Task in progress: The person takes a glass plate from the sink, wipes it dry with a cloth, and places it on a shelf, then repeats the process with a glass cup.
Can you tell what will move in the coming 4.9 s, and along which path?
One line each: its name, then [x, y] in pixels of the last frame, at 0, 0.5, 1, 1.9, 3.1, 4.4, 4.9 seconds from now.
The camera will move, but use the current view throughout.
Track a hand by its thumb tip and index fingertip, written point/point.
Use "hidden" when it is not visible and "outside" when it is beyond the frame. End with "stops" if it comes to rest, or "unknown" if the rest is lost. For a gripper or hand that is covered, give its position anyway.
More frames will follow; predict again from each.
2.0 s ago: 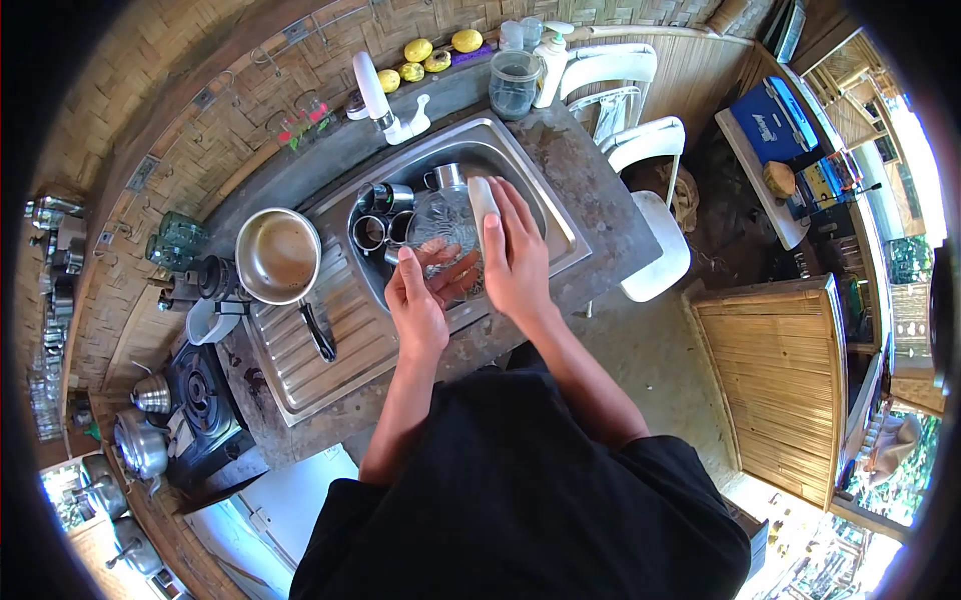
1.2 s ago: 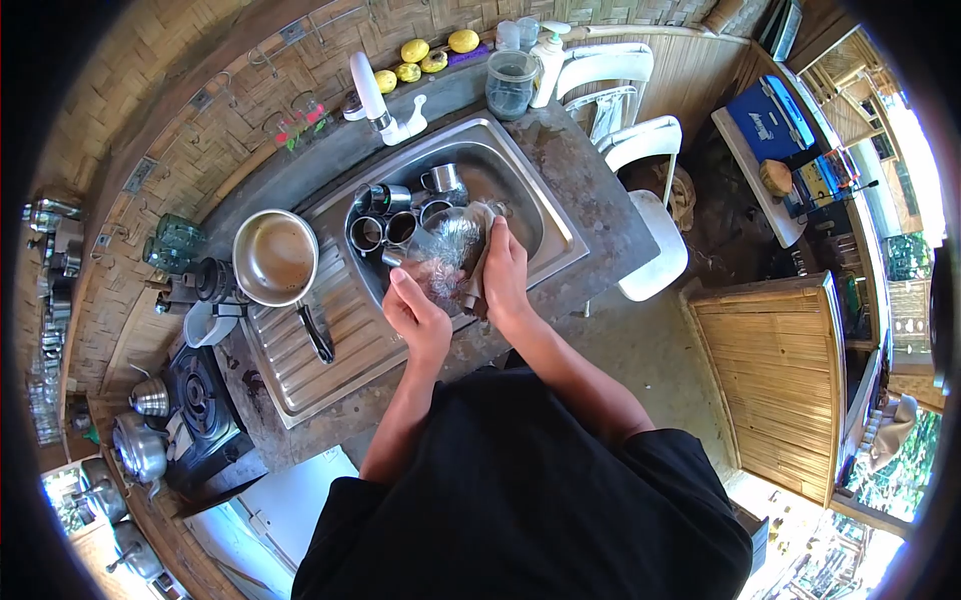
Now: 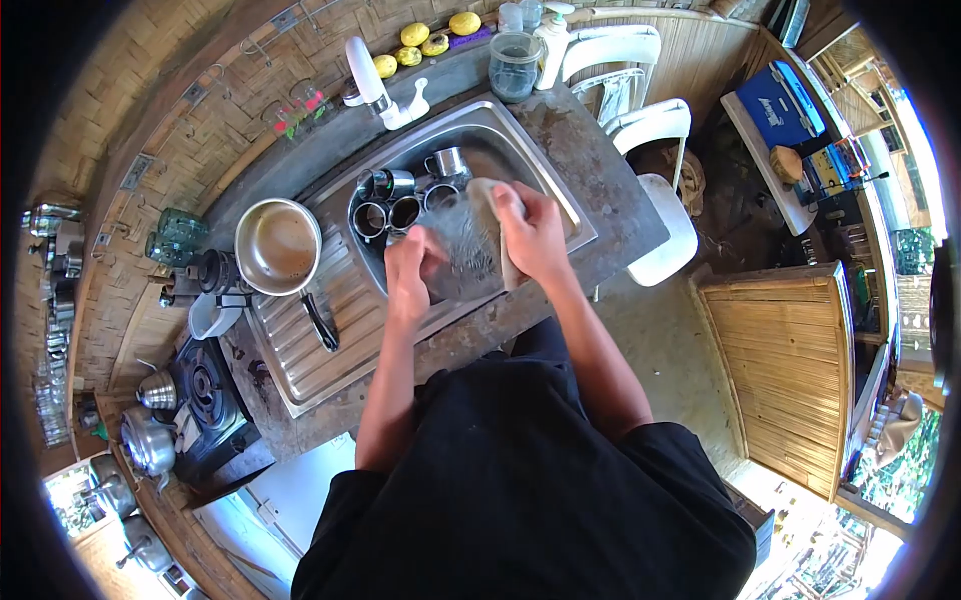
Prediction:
clear patterned glass plate: [459, 252] [484, 232] [514, 220] [543, 168] [233, 10] hidden hidden
grey dish cloth: [493, 222] [522, 220] [541, 216] [594, 174] hidden [594, 177] [594, 177]
left hand: [407, 227]/[438, 261] [434, 215]/[447, 256] [492, 202]/[493, 233] [498, 156]/[507, 188] [205, 64]/[181, 52] [416, 234]/[423, 237] [388, 263]/[388, 263]
right hand: [498, 188]/[492, 213] [551, 180]/[522, 195] [555, 178]/[533, 200] [576, 174]/[578, 153] [327, 10]/[262, 16] [496, 201]/[482, 192] [414, 220]/[403, 211]

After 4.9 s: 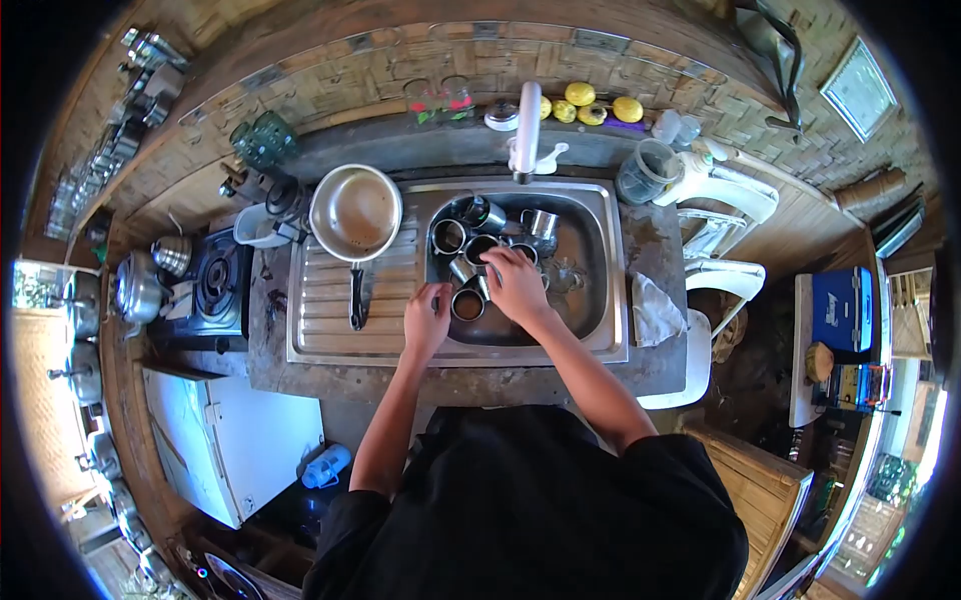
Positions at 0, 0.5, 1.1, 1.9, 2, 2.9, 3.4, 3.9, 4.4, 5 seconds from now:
clear patterned glass plate: hidden [434, 258] [430, 253] [458, 286] [480, 285] [586, 311] [581, 314] [585, 317] [605, 317] [606, 300]
grey dish cloth: [655, 312] [655, 312] [655, 312] [655, 312] [655, 312] [632, 309] [627, 305] [646, 310] [621, 320] [622, 341]
left hand: [448, 291]/[447, 289] [421, 306]/[419, 303] [410, 301]/[412, 296] [412, 275]/[460, 272] [439, 271]/[485, 269] [561, 295]/[583, 295] [552, 299]/[577, 295] [552, 303]/[582, 297] [577, 309]/[620, 295] [579, 281]/[598, 262]
right hand: [491, 270]/[486, 258] [424, 252]/[433, 251] [431, 257]/[435, 257] [484, 339]/[475, 330] [503, 342]/[495, 331] [619, 349]/[634, 326] [619, 327]/[640, 306] [658, 314]/[654, 301] [604, 358]/[610, 313] [615, 372]/[604, 328]

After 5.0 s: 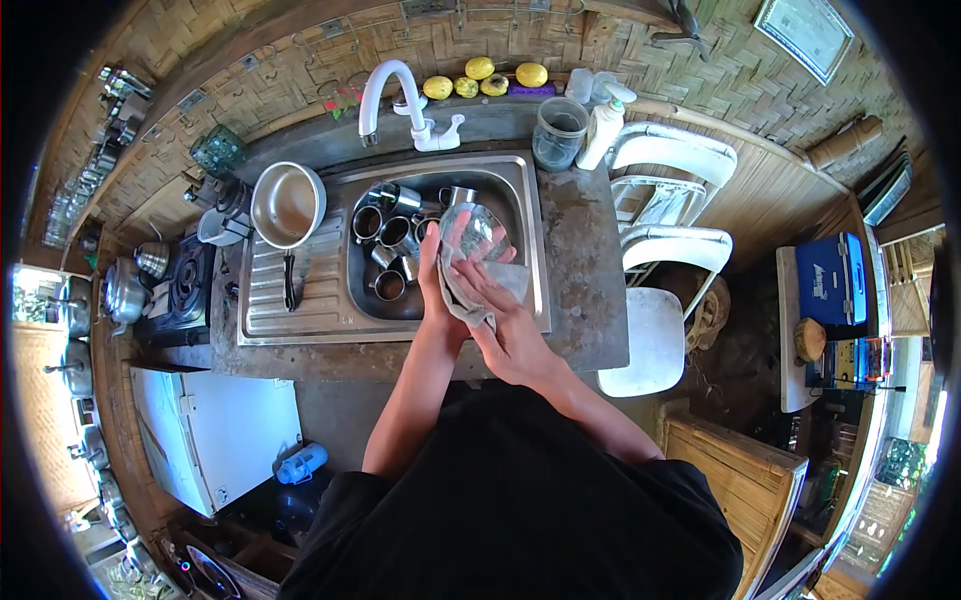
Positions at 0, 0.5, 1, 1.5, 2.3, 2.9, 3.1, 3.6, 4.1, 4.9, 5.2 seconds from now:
clear patterned glass plate: [473, 249] [462, 265] [473, 277] [454, 275] [455, 271] [467, 274] [488, 301] [493, 295] [492, 296] [471, 299] [450, 311]
grey dish cloth: [483, 288] [480, 259] [453, 280] [451, 289] [479, 309] [483, 341] [509, 310] [513, 307] [524, 297] [476, 276] [445, 277]
left hand: [425, 227]/[471, 215] [436, 265]/[466, 231] [412, 275]/[456, 240] [382, 277]/[443, 237] [391, 262]/[455, 226] [442, 264]/[454, 227] [476, 272]/[482, 247] [465, 260]/[488, 247] [466, 268]/[466, 249] [450, 304]/[456, 300] [433, 307]/[453, 311]
right hand: [469, 319]/[454, 272] [465, 287]/[464, 235] [429, 312]/[425, 263] [442, 327]/[425, 288] [478, 345]/[456, 298] [492, 334]/[481, 314] [537, 289]/[501, 278] [500, 322]/[484, 321] [508, 313]/[506, 296] [469, 311]/[477, 270] [445, 304]/[440, 256]

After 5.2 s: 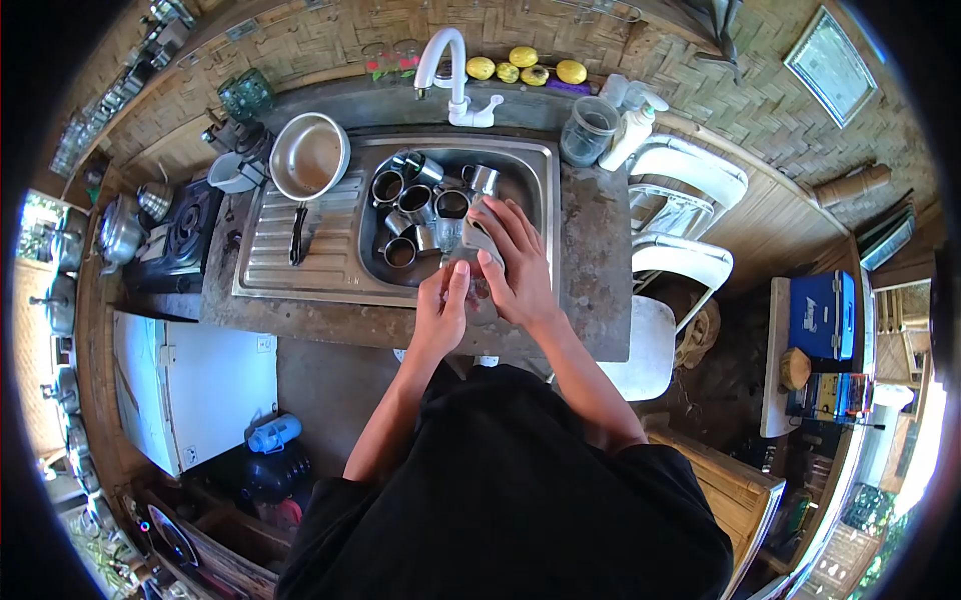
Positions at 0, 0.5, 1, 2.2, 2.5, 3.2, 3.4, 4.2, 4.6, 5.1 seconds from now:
clear patterned glass plate: [478, 270] [470, 258] [496, 255] [513, 222] [521, 244] [532, 250] [526, 231] [502, 202] [504, 217] [500, 224]
grey dish cloth: [480, 234] [472, 237] [508, 230] [562, 201] [540, 197] [549, 208] [576, 208] [533, 256] [533, 211] [525, 216]
left hand: [460, 265]/[477, 273] [471, 258]/[472, 269] [485, 260]/[489, 271] [475, 204]/[494, 230] [514, 223]/[512, 254] [529, 228]/[525, 246] [517, 214]/[509, 237] [466, 189]/[481, 199] [479, 199]/[499, 207] [466, 208]/[489, 202]
right hand: [478, 260]/[478, 213] [479, 259]/[469, 220] [535, 223]/[508, 222] [571, 191]/[543, 219] [543, 189]/[540, 201] [551, 203]/[547, 216] [574, 203]/[549, 216] [561, 226]/[530, 240] [516, 216]/[525, 176] [497, 234]/[496, 188]

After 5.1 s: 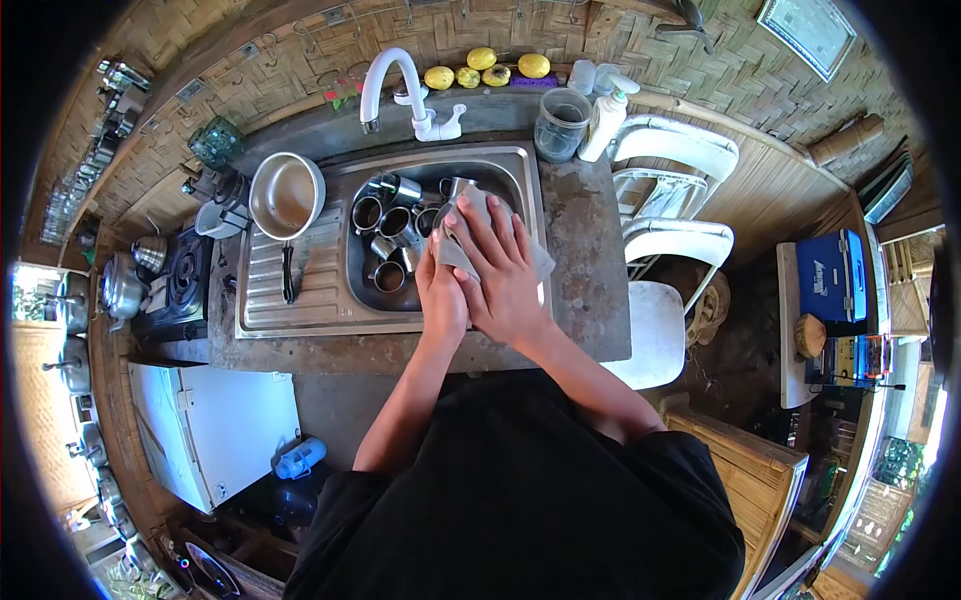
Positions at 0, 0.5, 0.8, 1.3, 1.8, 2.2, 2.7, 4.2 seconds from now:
clear patterned glass plate: [470, 247] [482, 254] [485, 254] [461, 243] [463, 257] [454, 263] [504, 261] outside
grey dish cloth: [490, 240] [501, 214] [518, 228] [487, 288] [480, 258] [514, 308] [588, 282] [580, 286]
left hand: [432, 237]/[457, 226] [446, 248]/[472, 243] [457, 239]/[463, 247] [415, 215]/[465, 206] [422, 235]/[463, 220] [405, 229]/[460, 216] [462, 222]/[531, 216] outside
right hand: [462, 264]/[456, 215] [475, 201]/[474, 195] [536, 199]/[510, 234] [483, 290]/[493, 277] [465, 267]/[461, 228] [532, 292]/[516, 296] [554, 285]/[564, 264] outside

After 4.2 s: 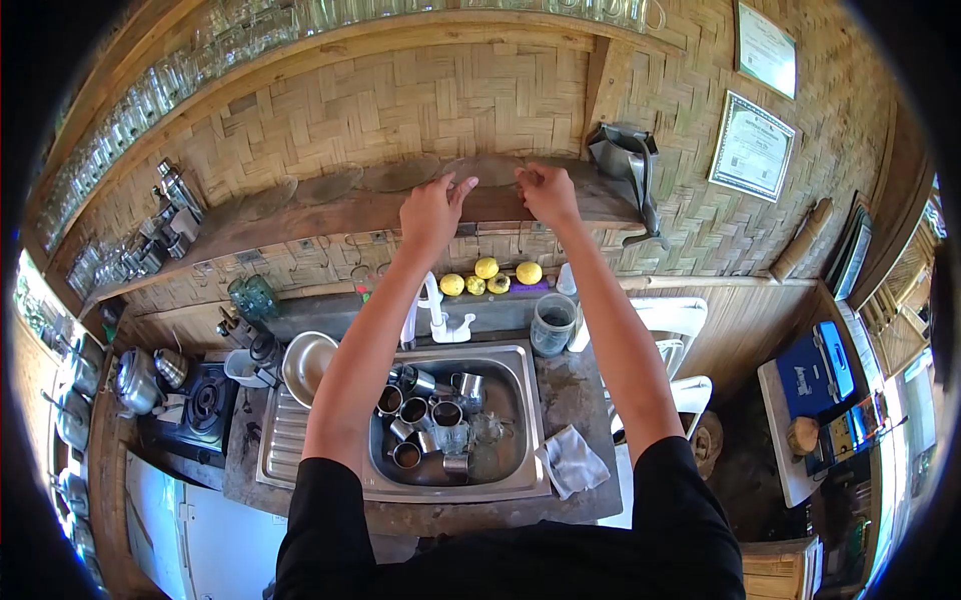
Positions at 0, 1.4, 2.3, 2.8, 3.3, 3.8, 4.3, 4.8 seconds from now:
drinking glass with flower print: hidden [402, 372] [401, 375] [383, 356] [392, 405] [461, 444] [502, 456] [513, 459]
left hand: [477, 184]/[454, 180] [406, 475]/[401, 484] [383, 442]/[380, 452] [378, 439]/[379, 443] [398, 418]/[376, 386] [460, 428]/[452, 429] [497, 438]/[493, 444] [507, 441]/[503, 449]
right hand: [516, 173]/[524, 184] [449, 493]/[451, 491] [410, 383]/[402, 377] [395, 362]/[393, 355] [411, 423]/[398, 415] [487, 471]/[494, 458] [548, 467]/[558, 445] [566, 456]/[571, 446]

